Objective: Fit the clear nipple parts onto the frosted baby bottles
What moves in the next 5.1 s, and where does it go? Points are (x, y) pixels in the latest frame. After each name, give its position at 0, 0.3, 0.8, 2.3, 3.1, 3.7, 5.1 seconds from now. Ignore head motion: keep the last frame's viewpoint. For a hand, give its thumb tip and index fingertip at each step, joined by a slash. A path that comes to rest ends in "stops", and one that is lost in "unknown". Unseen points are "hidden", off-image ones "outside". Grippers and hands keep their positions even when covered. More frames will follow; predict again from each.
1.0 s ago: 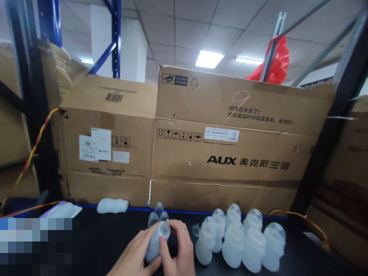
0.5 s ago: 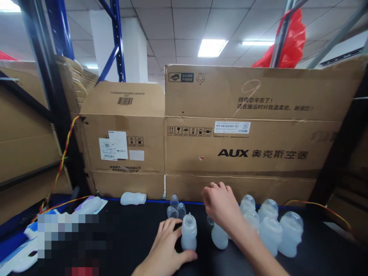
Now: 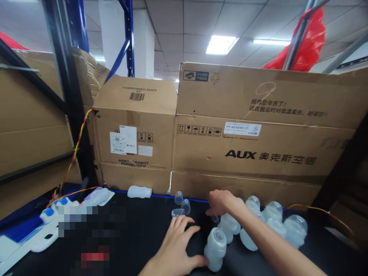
frosted baby bottle: (216, 249) (216, 246) (216, 246) (216, 246) (215, 241) (214, 237) (247, 235)
clear dome cap: (178, 212) (181, 213) (188, 215) (209, 225) (211, 223) (212, 222) (249, 221)
clear screw collar ring: (186, 206) (186, 206) (186, 206) (185, 205) (262, 235) hidden hidden
left hand: (210, 275)/(202, 231) (193, 239)/(194, 216) (202, 228)/(195, 212) (191, 206)/(186, 200) (264, 244)/(269, 224) (216, 244)/(209, 219) (189, 205)/(191, 198)

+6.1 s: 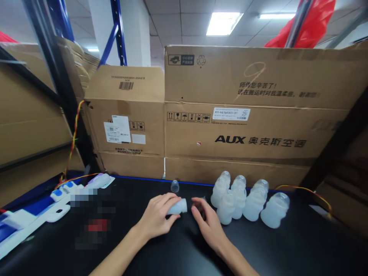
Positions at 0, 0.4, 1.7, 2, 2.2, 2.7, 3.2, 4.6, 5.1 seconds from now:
frosted baby bottle: (176, 207) (176, 213) (161, 189) (161, 189) (161, 189) (161, 189) (161, 189) (175, 212) (167, 232)
clear screw collar ring: hidden (188, 210) (189, 206) (190, 205) (190, 211) (194, 205) (186, 221) (192, 210) (186, 233)
clear silicone nipple: (204, 197) (204, 197) hidden hidden (193, 225) (188, 215) (188, 222) (197, 211) (196, 222)
left hand: (176, 213)/(180, 199) (182, 218)/(184, 205) (165, 191)/(151, 180) (176, 216)/(181, 196) (186, 232)/(191, 215) (190, 217)/(191, 215) (189, 223)/(184, 209) (177, 220)/(182, 202) (171, 225)/(177, 243)
right hand: (193, 208)/(191, 203) (190, 220)/(189, 201) (191, 215)/(187, 200) (192, 213)/(189, 200) (197, 211)/(189, 203) (201, 208)/(192, 199) (187, 232)/(182, 212) (192, 219)/(191, 205) (191, 242)/(183, 226)

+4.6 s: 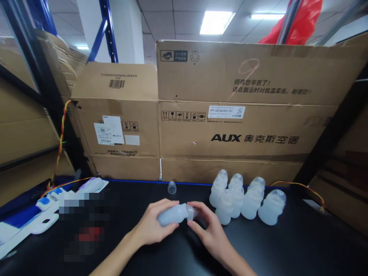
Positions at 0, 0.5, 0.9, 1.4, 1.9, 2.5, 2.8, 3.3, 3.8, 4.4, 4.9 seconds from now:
frosted baby bottle: (224, 208) (224, 208) (224, 208) (224, 208) (224, 208) (224, 208) (224, 208) (224, 208) (224, 208) (224, 208) (203, 199)
frosted baby bottle: (172, 215) (163, 238) (169, 237) (188, 224) (158, 193) (157, 195) (159, 200) (165, 204) (167, 199) stops
frosted baby bottle: (217, 192) (217, 192) (217, 192) (217, 192) (217, 192) (217, 192) (217, 192) (217, 192) (217, 192) (217, 192) (200, 183)
frosted baby bottle: (222, 180) (222, 180) (222, 180) (222, 180) (222, 180) (222, 180) (222, 180) (222, 180) (222, 180) (222, 180) (207, 175)
frosted baby bottle: (236, 183) (236, 183) (236, 183) (236, 183) (236, 183) (236, 183) (236, 183) (236, 183) (236, 183) (236, 183) (217, 180)
frosted baby bottle: (236, 202) (236, 202) (236, 202) (236, 202) (236, 202) (236, 202) (236, 202) (236, 202) (236, 202) (236, 202) (214, 193)
frosted baby bottle: (258, 186) (258, 186) (258, 186) (258, 186) (258, 186) (258, 186) (258, 186) (258, 186) (258, 186) (258, 186) (233, 183)
frosted baby bottle: (251, 202) (251, 202) (251, 202) (251, 202) (251, 202) (251, 202) (251, 202) (251, 202) (251, 202) (251, 202) (215, 216)
frosted baby bottle: (272, 207) (272, 207) (272, 207) (272, 207) (272, 207) (272, 207) (272, 207) (272, 207) (272, 207) (267, 204) (232, 202)
clear dome cap: (172, 187) (172, 187) (172, 187) (172, 187) (170, 189) (178, 188) (173, 195) (179, 200) (166, 187) stops
clear dome cap: (227, 196) (227, 196) (227, 196) (227, 196) (227, 196) (227, 196) (227, 196) (227, 196) (227, 196) (227, 196) (201, 190)
clear screw collar ring: (190, 212) (183, 238) (188, 237) (196, 226) (161, 185) (165, 190) (168, 196) (174, 201) hidden hidden hidden
clear silicone nipple: (194, 213) (194, 225) (194, 237) (174, 201) (163, 180) (170, 187) (172, 195) hidden hidden hidden hidden
left hand: (174, 223)/(179, 204) (167, 229)/(175, 249) (173, 230)/(180, 244) (178, 229)/(195, 220) (162, 197)/(159, 187) (157, 200)/(161, 187) (160, 207)/(165, 192) (169, 214)/(172, 197) (173, 204)/(169, 193) (168, 196)/(157, 180) (179, 205)/(158, 185)
right hand: (189, 222)/(189, 207) (189, 246)/(180, 231) (187, 250)/(181, 234) (190, 211)/(195, 231) (175, 199)/(171, 185) (177, 191)/(177, 184) (174, 200)/(171, 191) (173, 203)/(175, 198) (223, 184)/(223, 171) (270, 182)/(254, 182) (239, 178)/(225, 179)

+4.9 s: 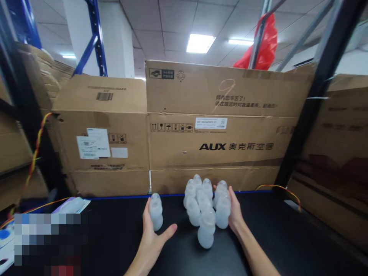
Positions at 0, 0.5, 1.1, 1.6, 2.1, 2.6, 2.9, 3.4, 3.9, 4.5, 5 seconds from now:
frosted baby bottle: (194, 211) (183, 213) (172, 216) (153, 214) (160, 227) (164, 245) hidden hidden hidden hidden hidden
frosted baby bottle: (156, 212) (153, 210) (150, 207) (135, 198) (148, 206) (158, 214) (152, 218) (128, 211) (126, 208) (106, 213) (106, 213)
frosted baby bottle: (190, 195) (180, 196) (154, 200) (154, 200) (154, 200) (154, 200) (154, 200) (154, 200) (154, 200) hidden hidden
frosted baby bottle: (197, 186) (187, 188) (169, 194) (169, 194) (169, 194) (169, 194) hidden hidden hidden hidden hidden
frosted baby bottle: (221, 192) (207, 188) (185, 183) (185, 183) (185, 183) (185, 183) (185, 183) (185, 183) (185, 183) (171, 191) (186, 194)
frosted baby bottle: (206, 228) (206, 234) (204, 242) (201, 244) (213, 199) (202, 197) (191, 197) (192, 206) (198, 201) (189, 209) (182, 213)
frosted baby bottle: (223, 211) (210, 209) (197, 206) (197, 206) (197, 206) (195, 209) (182, 213) (164, 213) hidden hidden hidden
clear dome cap: (155, 199) (152, 197) (149, 194) (135, 189) (151, 196) (172, 217) (169, 219) hidden hidden hidden hidden
clear dome cap: (191, 202) (176, 210) (158, 221) hidden hidden hidden hidden hidden hidden hidden hidden

